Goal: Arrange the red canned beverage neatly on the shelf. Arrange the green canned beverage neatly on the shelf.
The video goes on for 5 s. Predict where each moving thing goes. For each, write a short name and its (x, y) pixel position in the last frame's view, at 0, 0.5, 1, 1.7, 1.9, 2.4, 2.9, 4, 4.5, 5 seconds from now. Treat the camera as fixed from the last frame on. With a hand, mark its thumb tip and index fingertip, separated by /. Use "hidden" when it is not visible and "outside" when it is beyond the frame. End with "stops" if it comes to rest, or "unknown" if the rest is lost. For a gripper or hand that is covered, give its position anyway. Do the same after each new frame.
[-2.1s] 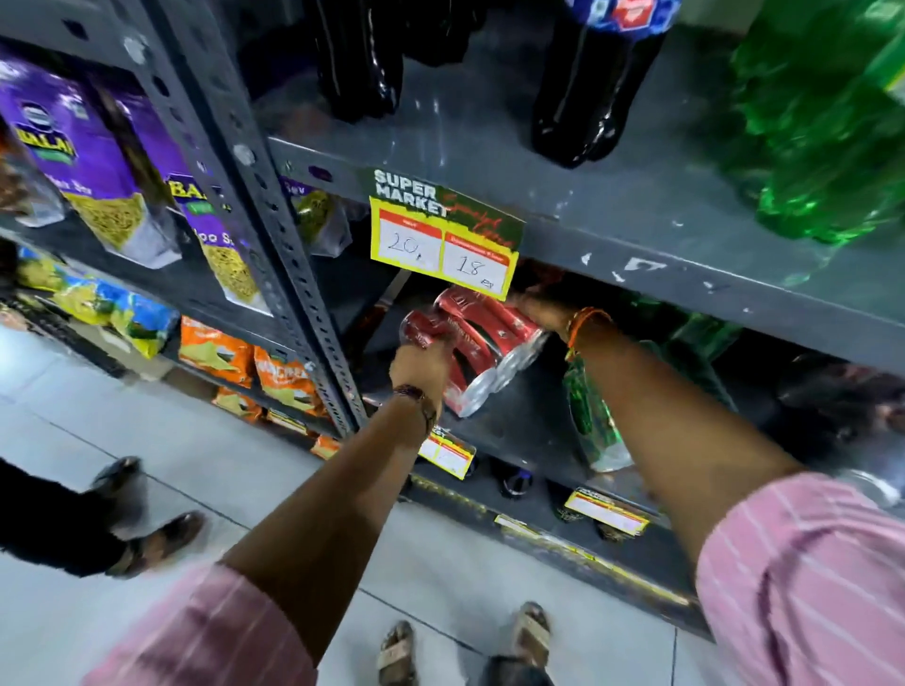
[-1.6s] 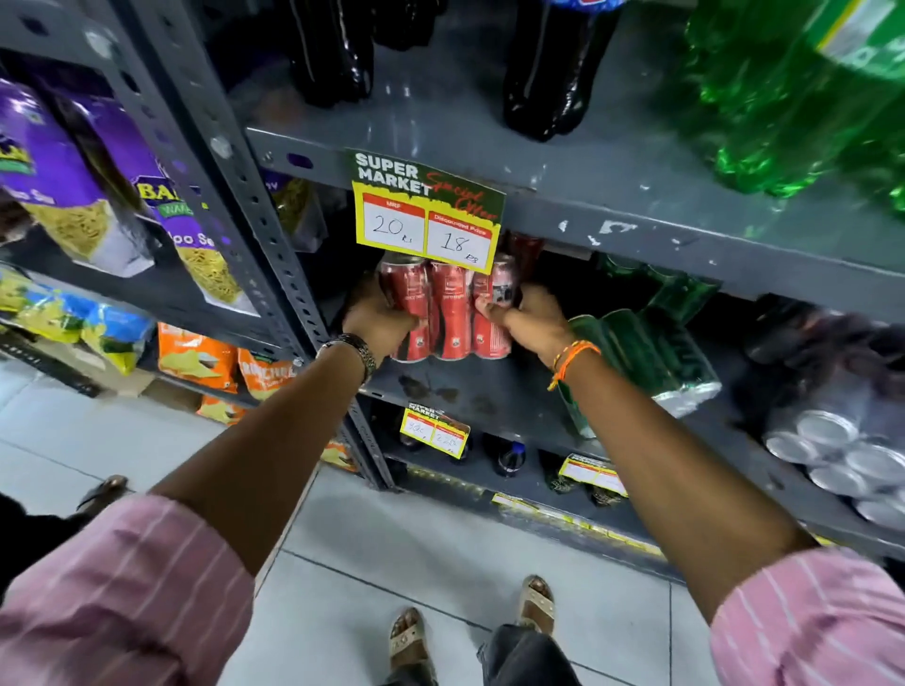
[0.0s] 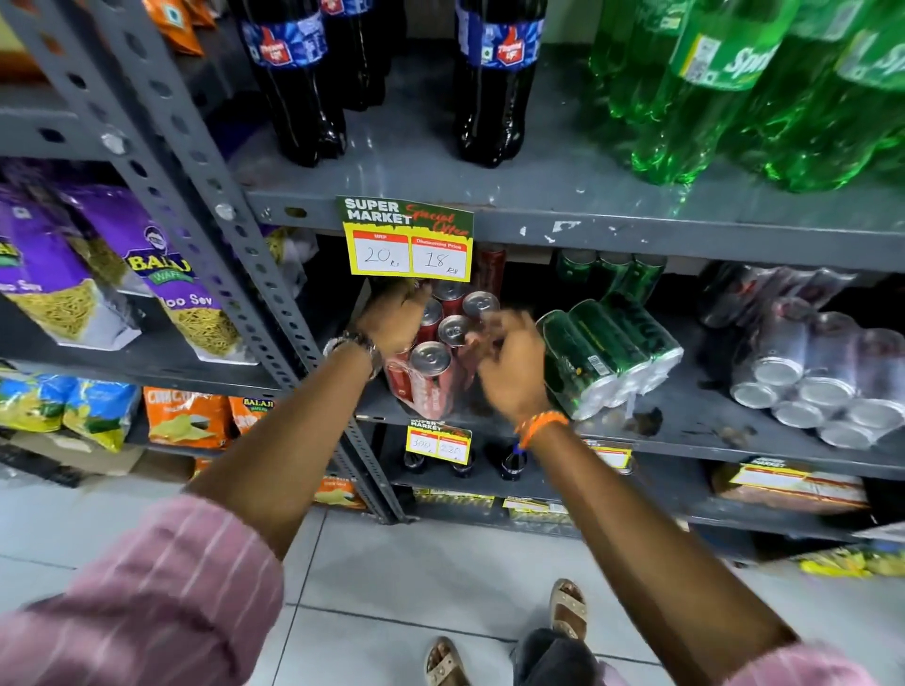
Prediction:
six-pack of red Coca-Cola cans: (441, 351) (434, 347) (425, 346) (437, 344) (437, 346) (419, 347) stops
six-pack of green Sprite cans: (608, 355) (608, 355) (608, 355) (608, 355) (608, 355) (617, 361) (659, 348) (685, 363) (692, 367) (685, 363)
left hand: (425, 288)/(423, 289) (455, 280)/(445, 297) (385, 289)/(384, 296) (374, 320)/(389, 329) (376, 328)/(391, 334) (483, 347)/(491, 318) (599, 344)/(576, 353) (607, 391)/(561, 342) (607, 318)/(594, 327) (632, 275)/(594, 288)
right hand: (480, 345)/(480, 323) (450, 386)/(450, 349) (486, 356)/(466, 329) (510, 332)/(494, 311) (511, 332)/(495, 312) (639, 302)/(641, 295) (618, 321)/(634, 317) (667, 398)/(694, 374) (699, 357)/(699, 345) (683, 358)/(705, 352)

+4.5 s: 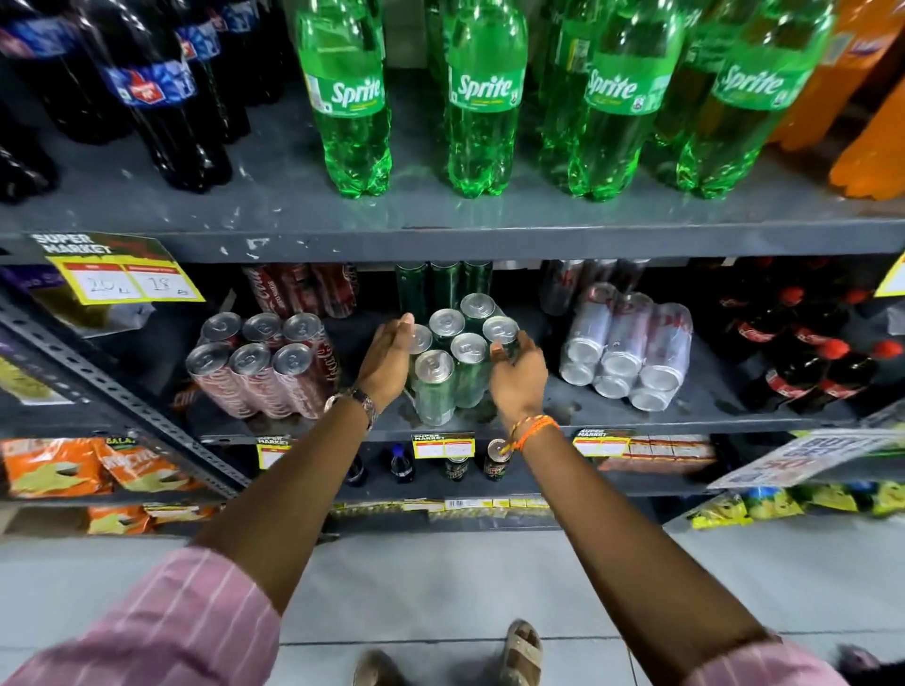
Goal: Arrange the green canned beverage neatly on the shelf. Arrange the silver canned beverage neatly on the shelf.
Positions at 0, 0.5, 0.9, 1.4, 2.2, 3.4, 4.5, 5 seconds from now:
six-pack of silver Diet Coke cans: (628, 347) (628, 347) (628, 347) (628, 347) (628, 347) (629, 326) (642, 351) (648, 347)
left hand: (409, 319)/(414, 328) (407, 278)/(409, 291) (443, 268)/(462, 292) (373, 315)/(393, 326) (416, 334)/(427, 324) (605, 344)/(580, 329) (597, 318)/(602, 319) (619, 277)/(603, 279)
right hand: (497, 346)/(505, 335) (480, 348)/(505, 340) (460, 373)/(489, 380) (496, 337)/(485, 329) (568, 334)/(566, 321) (659, 322)/(670, 311) (697, 338)/(692, 326) (695, 339)/(698, 331)

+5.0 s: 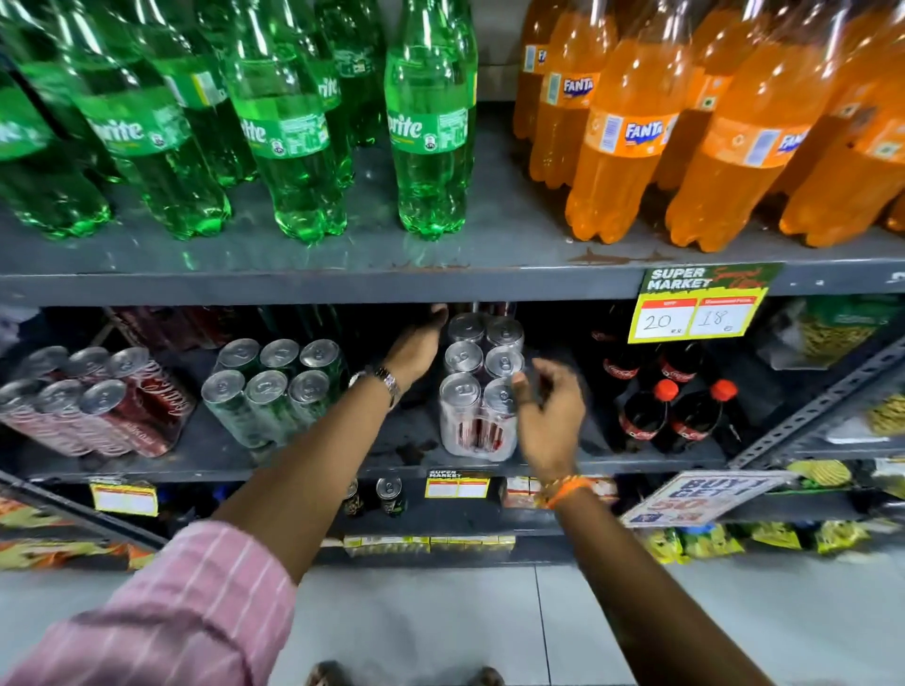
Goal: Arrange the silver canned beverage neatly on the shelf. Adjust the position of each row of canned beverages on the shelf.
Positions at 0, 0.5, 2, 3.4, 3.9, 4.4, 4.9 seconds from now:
left hand: (448, 312)/(447, 313) (447, 312)/(453, 316) (450, 445)/(427, 402) (236, 441)/(199, 402) (239, 436)/(221, 415) (200, 446)/(185, 413) (47, 448)/(34, 428)
right hand: (520, 378)/(531, 368) (508, 392)/(529, 381) (503, 438)/(524, 411) (313, 437)/(346, 405) (289, 414)/(311, 403) (281, 421)/(331, 392) (94, 441)/(133, 403)

